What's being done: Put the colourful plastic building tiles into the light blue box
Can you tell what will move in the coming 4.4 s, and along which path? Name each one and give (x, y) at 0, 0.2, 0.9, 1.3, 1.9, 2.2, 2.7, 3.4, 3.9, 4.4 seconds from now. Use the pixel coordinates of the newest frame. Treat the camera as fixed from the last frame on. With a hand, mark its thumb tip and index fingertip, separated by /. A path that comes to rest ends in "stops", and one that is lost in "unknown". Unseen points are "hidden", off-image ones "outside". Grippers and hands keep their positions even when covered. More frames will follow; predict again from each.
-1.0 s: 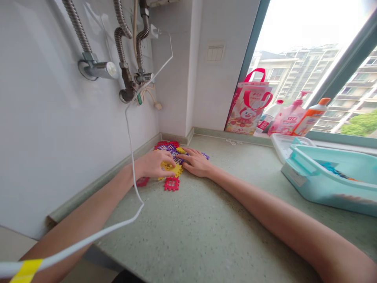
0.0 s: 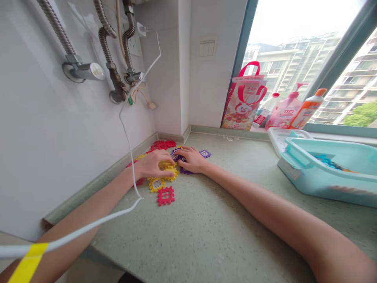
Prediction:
bunch of purple tiles: (181, 160) (182, 160) (192, 169) (242, 187) (267, 197) (264, 200) (279, 213) (261, 211) (255, 205) (251, 208)
purple square tile: (205, 153) (205, 153) (205, 153) (205, 153) (205, 153) (213, 153) (239, 195) (221, 189) (249, 197) hidden
left hand: (174, 173)/(174, 165) (171, 174)/(172, 166) (167, 174)/(166, 166) (167, 159)/(167, 156) (221, 174)/(211, 153) (224, 162)/(216, 150) (244, 218)/(248, 190) (224, 197)/(223, 185) (256, 217)/(254, 194) (250, 218)/(248, 175)
right hand: (179, 161)/(173, 154) (178, 162)/(177, 158) (192, 171)/(184, 166) (242, 188)/(230, 180) (262, 197)/(252, 186) (262, 204)/(251, 191) (273, 207)/(264, 196) (258, 216)/(255, 209) (275, 204)/(271, 196) (271, 201)/(267, 190)

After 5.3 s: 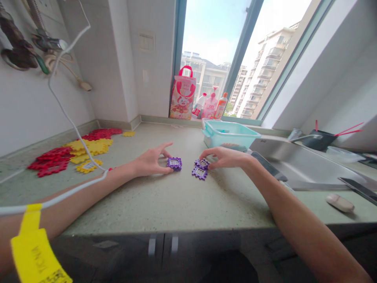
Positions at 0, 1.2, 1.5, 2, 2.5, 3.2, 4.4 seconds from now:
right hand: (209, 168)/(200, 162) (179, 166)/(175, 159) (198, 173)/(190, 162) (202, 174)/(193, 164) (179, 162)/(178, 158) (186, 185)/(177, 177) (180, 173)/(176, 161)

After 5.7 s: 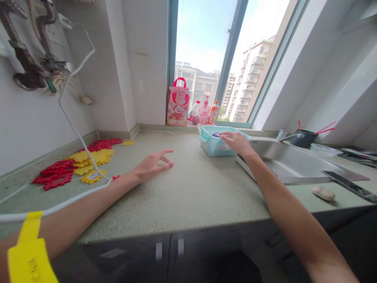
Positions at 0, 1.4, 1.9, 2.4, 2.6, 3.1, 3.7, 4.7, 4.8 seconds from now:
bunch of yellow tiles: (91, 160) (124, 164) (160, 157) (153, 157) (153, 157) (153, 157) (153, 157) (168, 161) (167, 161)
red square tile: (115, 178) (115, 178) (115, 178) (115, 178) (115, 178) (115, 178) (115, 178) (104, 184) (94, 177)
yellow square tile: (128, 143) (128, 143) (128, 143) (128, 143) (128, 143) (128, 143) (132, 146) (131, 156) (131, 156)
left hand: (173, 164)/(173, 152) (132, 163)/(130, 155) (164, 156)/(164, 150) (99, 161)/(94, 155) (112, 168)/(114, 161) (120, 163)/(125, 156) (134, 152)/(136, 152) (128, 182)/(116, 182) (121, 173)/(112, 172)
right hand: (222, 135)/(222, 135) (201, 150)/(196, 135) (198, 155)/(191, 141) (196, 157)/(189, 143) (196, 159)/(188, 144) (196, 160)/(188, 145) (193, 163)/(185, 148) (179, 161)/(175, 154) (179, 160)/(175, 156)

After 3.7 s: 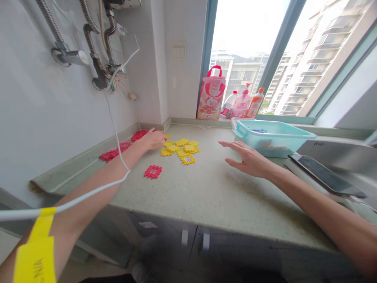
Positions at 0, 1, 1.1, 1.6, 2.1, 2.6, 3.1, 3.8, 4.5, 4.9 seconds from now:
bunch of yellow tiles: (184, 149) (198, 154) (197, 154) (196, 157) (204, 163) (204, 160) (203, 161) (204, 161) (206, 161) (207, 167)
red square tile: (153, 171) (145, 166) (138, 159) (142, 146) stops
yellow square tile: (166, 137) (165, 145) (165, 145) (187, 146) (191, 147) (195, 147) (198, 159) hidden hidden hidden
left hand: (167, 142)/(169, 143) (162, 168)/(153, 166) (156, 159)/(150, 157) (190, 147)/(189, 138) (203, 150)/(206, 146) (195, 152)/(192, 147) (195, 165)/(197, 158) (196, 166)/(199, 157) (199, 166)/(200, 158) (189, 164)/(193, 160)
right hand: (227, 159)/(219, 142) (210, 156)/(206, 148) (209, 154)/(206, 150) (211, 158)/(205, 155) (216, 150)/(213, 147) (226, 160)/(221, 157) (226, 158)/(221, 150) (216, 158)/(212, 151) (219, 158)/(213, 145) (218, 175)/(208, 162)

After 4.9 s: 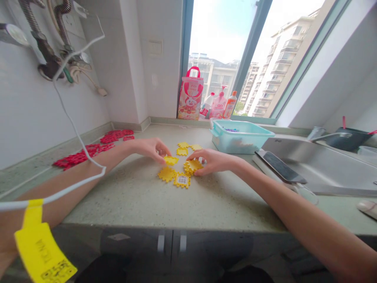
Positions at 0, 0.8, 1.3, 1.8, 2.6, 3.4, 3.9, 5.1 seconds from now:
left hand: (165, 166)/(171, 161) (160, 167)/(165, 157) (170, 171)/(172, 161) (175, 173)/(174, 163) (181, 177)/(184, 163) (175, 154)/(173, 146) (179, 152)/(180, 137) (173, 150)/(171, 146)
right hand: (194, 174)/(185, 162) (185, 187)/(178, 172) (188, 166)/(184, 155) (185, 172)/(182, 159) (187, 160)/(184, 150) (196, 152)/(196, 146) (192, 147)/(189, 148) (198, 160)/(193, 150)

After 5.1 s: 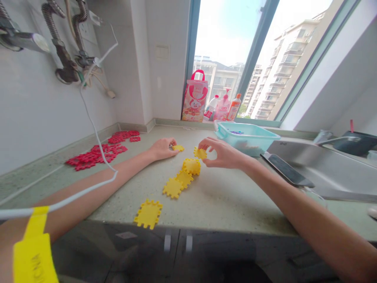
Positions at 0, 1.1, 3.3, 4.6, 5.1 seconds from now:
yellow square tile: (148, 214) hidden hidden hidden (173, 271)
left hand: (178, 151)/(176, 147) (184, 152)/(185, 141) unknown
right hand: (204, 161)/(199, 151) (208, 151)/(218, 158) (199, 149)/(195, 143) (198, 154)/(189, 149) (194, 175)/(182, 153)

